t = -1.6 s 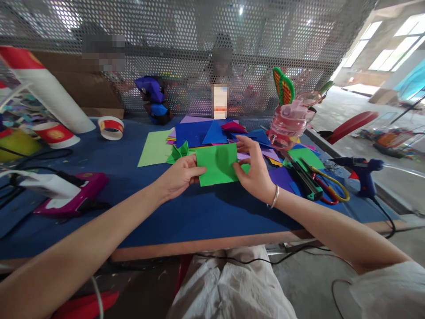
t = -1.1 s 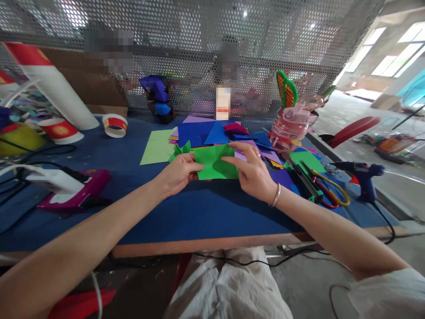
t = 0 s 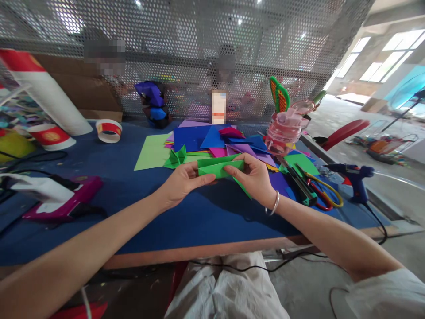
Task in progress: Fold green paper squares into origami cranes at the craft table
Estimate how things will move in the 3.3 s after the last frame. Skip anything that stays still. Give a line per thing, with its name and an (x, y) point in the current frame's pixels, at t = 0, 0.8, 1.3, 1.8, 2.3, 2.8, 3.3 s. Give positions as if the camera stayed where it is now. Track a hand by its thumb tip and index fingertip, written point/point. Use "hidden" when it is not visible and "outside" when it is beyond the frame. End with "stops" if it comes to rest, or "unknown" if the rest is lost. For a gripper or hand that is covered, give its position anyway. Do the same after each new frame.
green paper square: (219, 167) (218, 173) (217, 174) stops
left hand: (218, 177)/(218, 168) (216, 175)/(215, 173) (217, 179)/(217, 172) (216, 175)/(213, 175) (215, 174)/(212, 177) (216, 176)/(212, 176) (214, 173)/(208, 180)
right hand: (224, 167)/(232, 167) (219, 172)/(228, 172) stops

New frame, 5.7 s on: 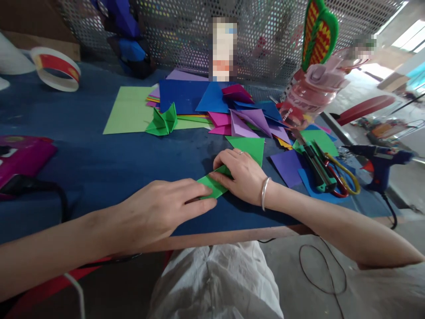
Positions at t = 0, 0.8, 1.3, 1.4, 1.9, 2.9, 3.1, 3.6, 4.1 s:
right hand: (211, 172)/(215, 170) (211, 171)/(214, 166) (220, 168)/(215, 168) (218, 181)/(218, 182) (221, 193)/(224, 192) (238, 182)/(241, 182) (239, 182)/(241, 181) (218, 182)/(219, 180) (221, 190)/(220, 186)

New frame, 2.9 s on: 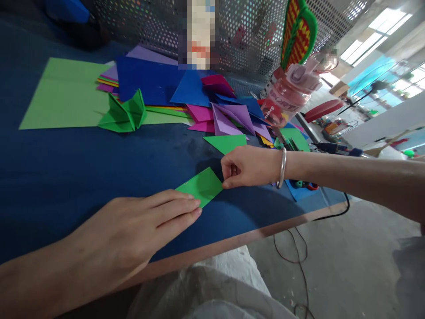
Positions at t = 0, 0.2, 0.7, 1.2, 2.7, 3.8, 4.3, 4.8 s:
green paper square: (200, 188) (200, 188) (193, 190) (192, 193) (191, 201) (188, 203) (194, 192) (188, 200)
left hand: (155, 221)/(200, 217) (157, 219)/(199, 216) (170, 224)/(202, 216) (178, 227)/(206, 210) (172, 234)/(193, 241) (131, 266)/(176, 248) (187, 222)/(209, 215) (153, 240)/(202, 231)
right hand: (224, 186)/(227, 186) (225, 186)/(227, 184) (202, 189)/(204, 187) (205, 196)/(205, 193) stops

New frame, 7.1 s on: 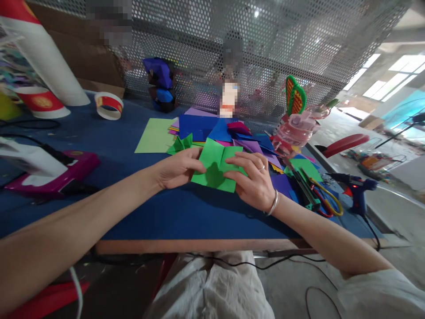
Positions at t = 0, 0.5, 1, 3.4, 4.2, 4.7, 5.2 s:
green paper square: (217, 166) (214, 158) (214, 165) (213, 190) stops
right hand: (233, 175)/(222, 178) (228, 177)/(222, 174) (228, 179)/(220, 180) (219, 199)/(227, 201) (221, 200)/(222, 189) (228, 196)/(223, 185) (232, 194)/(223, 189)

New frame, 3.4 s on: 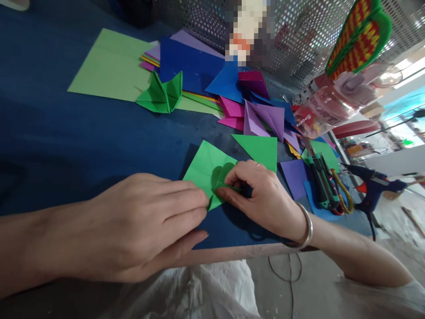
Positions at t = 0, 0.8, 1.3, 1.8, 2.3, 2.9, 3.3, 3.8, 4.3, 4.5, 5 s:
green paper square: (210, 175) (210, 172) (211, 173) (212, 173) (215, 174) (222, 172) (220, 176) (220, 183) stops
right hand: (218, 188)/(230, 192) (220, 188)/(224, 175) (230, 184)/(225, 169) (237, 182)/(225, 174) (230, 188)/(223, 171) (241, 207)/(220, 203) (241, 225)/(217, 211) (234, 241)/(213, 224) (232, 238)/(212, 221) (232, 241)/(213, 221) (231, 244)/(216, 225)

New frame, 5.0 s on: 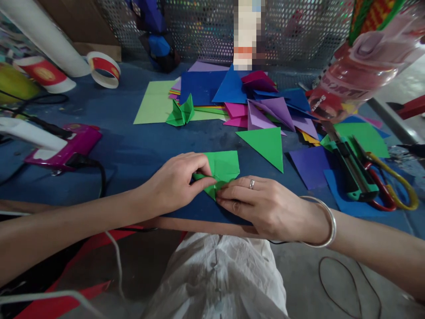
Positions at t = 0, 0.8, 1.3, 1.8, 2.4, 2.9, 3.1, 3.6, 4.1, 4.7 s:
green paper square: (218, 171) (218, 172) (219, 170) (213, 169) (212, 170) (209, 170) stops
left hand: (212, 177)/(204, 180) (212, 177)/(204, 182) (212, 177)/(204, 182) (211, 177)/(200, 159) (189, 168)/(188, 155) (197, 207)/(215, 201) (194, 210)/(214, 205) (195, 213)/(215, 206) (197, 213)/(213, 206) (198, 216)/(213, 204)
right hand: (228, 219)/(218, 205) (231, 216)/(217, 206) (222, 217)/(210, 199) (229, 211)/(210, 200) (227, 212)/(210, 201) (224, 181)/(214, 178) (215, 179)/(217, 177) (217, 173)/(220, 178) (219, 173)/(219, 176) (220, 172)/(219, 176)

